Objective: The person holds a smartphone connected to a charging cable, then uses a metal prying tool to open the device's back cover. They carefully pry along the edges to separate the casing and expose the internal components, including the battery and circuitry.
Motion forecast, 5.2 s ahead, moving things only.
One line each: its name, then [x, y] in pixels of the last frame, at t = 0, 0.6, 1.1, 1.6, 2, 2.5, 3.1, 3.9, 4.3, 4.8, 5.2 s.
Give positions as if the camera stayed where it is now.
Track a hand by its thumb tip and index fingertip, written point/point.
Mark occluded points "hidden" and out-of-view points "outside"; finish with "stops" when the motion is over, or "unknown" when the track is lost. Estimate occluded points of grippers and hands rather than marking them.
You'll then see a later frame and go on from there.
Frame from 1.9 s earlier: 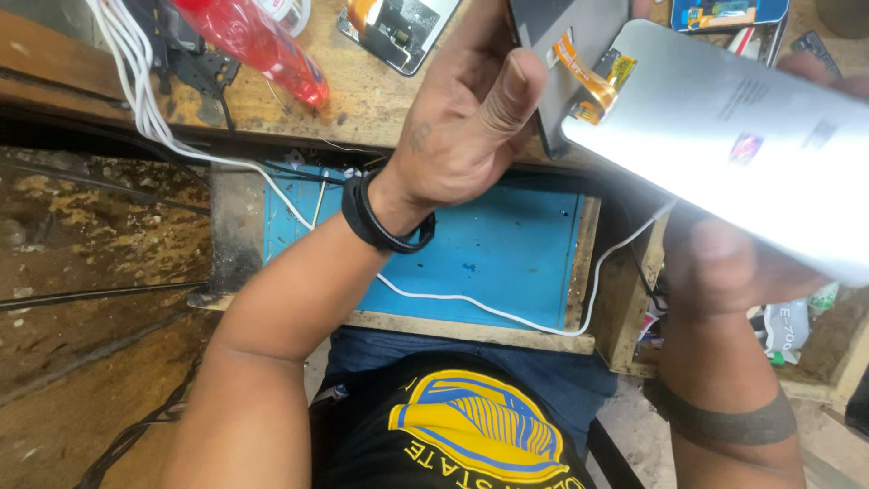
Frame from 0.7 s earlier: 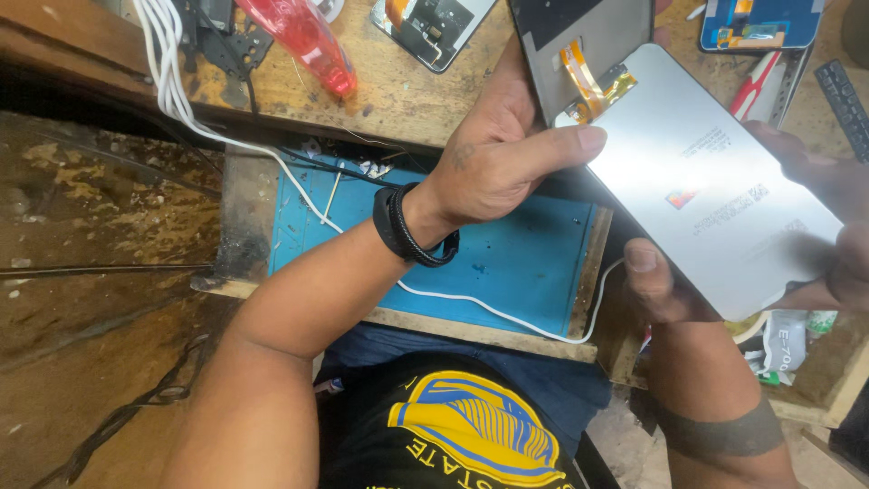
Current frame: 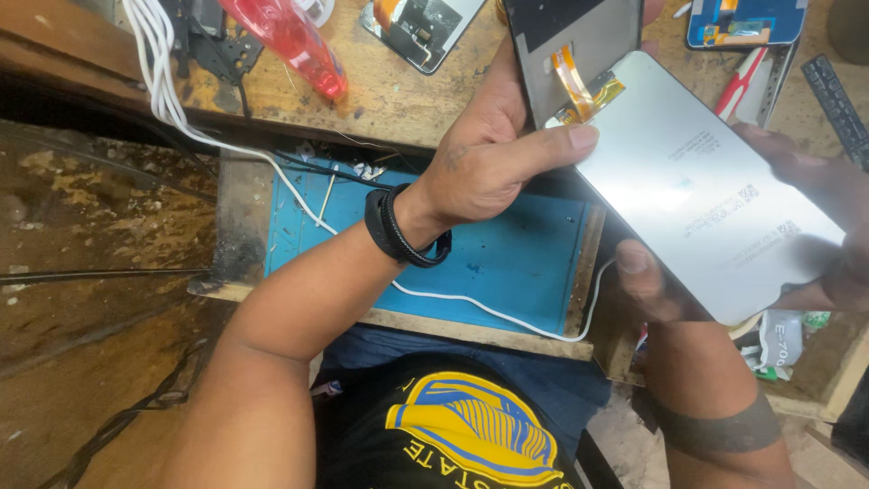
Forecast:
silver-backed phone display panel: [699, 187] [582, 164] [500, 161] [558, 145] [510, 105] [500, 100] [489, 103] stops
black smartphone body: [573, 34] [594, 29] [639, 86] [628, 109] [643, 119] [628, 136] [624, 142] [617, 138] stops
curved metal tweezers: [779, 82] [779, 82] [779, 82] [865, 105] outside outside [849, 135] [830, 130] [822, 127] [814, 124] [790, 113]
left hand: [581, 138]/[587, 14] [600, 79]/[601, 26] [566, 109]/[607, 55] [569, 98]/[633, 55] [579, 178]/[642, 65] [550, 178]/[619, 101] [571, 174]/[607, 147] [565, 171]/[613, 137] [554, 171]/[612, 140] [566, 171]/[610, 141] [558, 170]/[607, 142]
right hand: [620, 242]/[743, 161] [579, 224]/[591, 220] [777, 146]/[798, 118] [834, 137]/[832, 135] outside [851, 143]/outside [779, 149]/[838, 142] [783, 147]/[820, 136] [778, 147]/[805, 135] [772, 141]/[808, 131] [742, 126]/[783, 117]

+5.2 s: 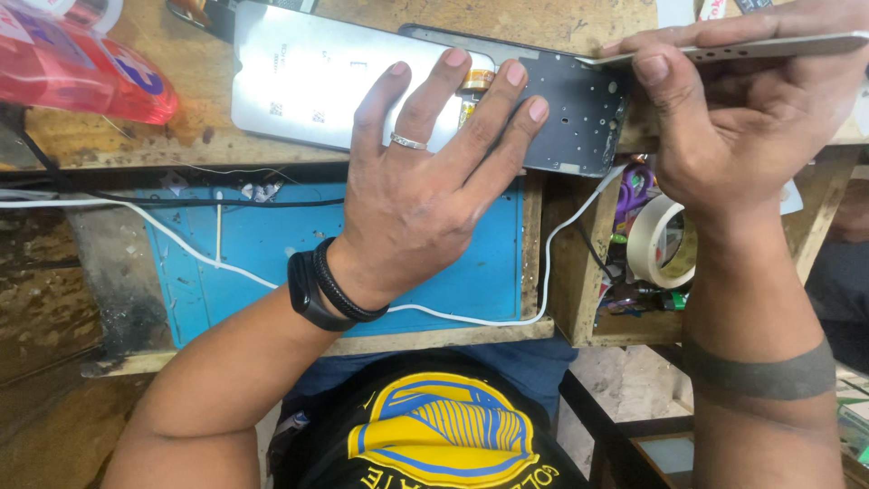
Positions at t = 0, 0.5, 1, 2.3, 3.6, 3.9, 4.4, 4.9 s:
black smartphone body: [525, 105] [531, 114] [524, 126] [516, 118] stops
curved metal tweezers: [733, 52] [755, 114] [689, 127] [632, 123] [636, 128] [633, 128] stops
left hand: [473, 155]/[523, 110] [475, 166]/[523, 126] [485, 173]/[526, 142] [482, 181]/[536, 148] stops
right hand: [676, 61]/[722, 45] [747, 111]/[754, 85] [689, 150]/[709, 98] [661, 159]/[637, 127] [665, 170]/[632, 136] stops

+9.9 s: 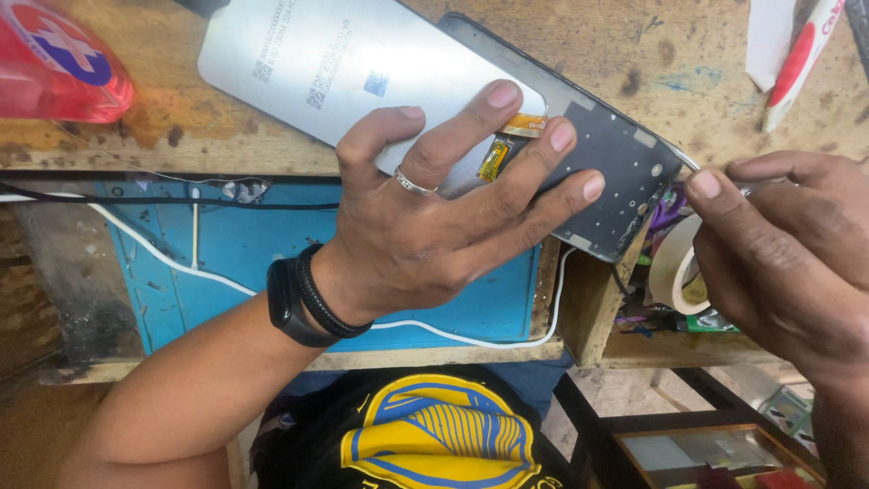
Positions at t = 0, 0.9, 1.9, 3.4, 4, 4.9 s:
silver-backed phone display panel: [371, 82] [376, 83] [375, 81] [363, 82] [378, 76] [413, 125]
black smartphone body: [557, 139] [559, 144] [557, 138] [551, 145] [558, 155] [540, 186]
curved metal tweezers: [688, 162] [694, 165] [694, 161] [689, 160] [687, 176] [650, 194]
left hand: [516, 210]/[576, 181] [515, 207]/[580, 182] [517, 212]/[578, 183] [517, 211]/[576, 188] [515, 218]/[575, 197] [515, 231]/[567, 190]
right hand: [711, 211]/[688, 180] [705, 209]/[693, 180] [714, 204]/[699, 176] [707, 205]/[695, 180] [701, 216]/[698, 191] [684, 227]/[672, 207]

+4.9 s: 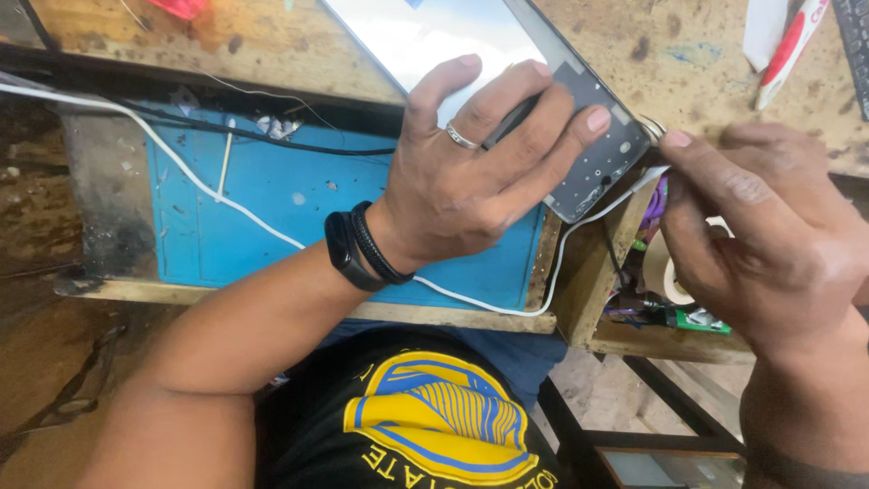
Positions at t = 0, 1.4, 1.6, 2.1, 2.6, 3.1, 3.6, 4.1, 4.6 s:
curved metal tweezers: [654, 130] [650, 129] [647, 130] [649, 109] [656, 124] [656, 126] [652, 128] stops
right hand: [683, 166]/[675, 136] [674, 167]/[655, 138] [668, 167]/[648, 137] [668, 148]/[649, 131] [683, 158]/[664, 131] [685, 162]/[666, 135] [679, 165]/[660, 134] [673, 152]/[654, 128] [676, 162]/[659, 128]

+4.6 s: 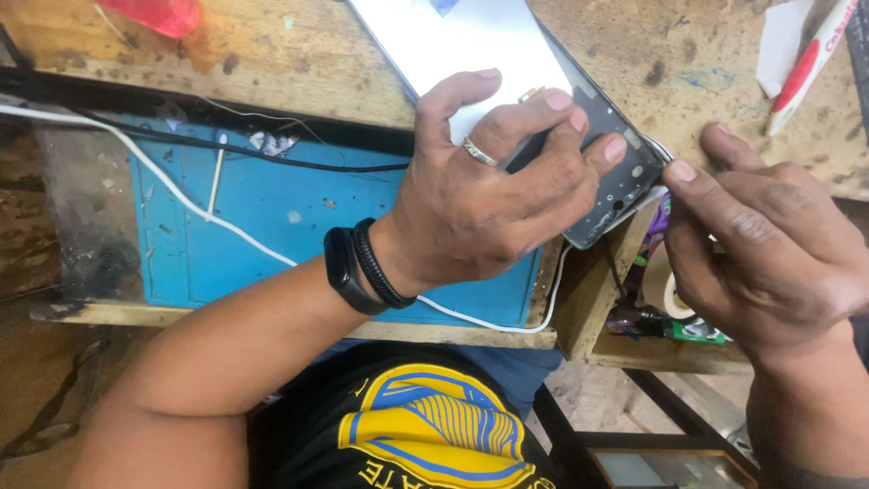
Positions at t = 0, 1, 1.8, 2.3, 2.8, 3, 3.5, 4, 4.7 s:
silver-backed phone display panel: [466, 56] [462, 46] [465, 44] [462, 45] [463, 45] [463, 45] [463, 41] stops
right hand: [689, 191]/[676, 159] [681, 185]/[659, 163] [689, 182]/[666, 160] [680, 176]/[654, 168] [678, 178]/[656, 166] [677, 180]/[658, 166] [678, 187]/[660, 164] [684, 189]/[670, 165] [683, 180]/[668, 157]

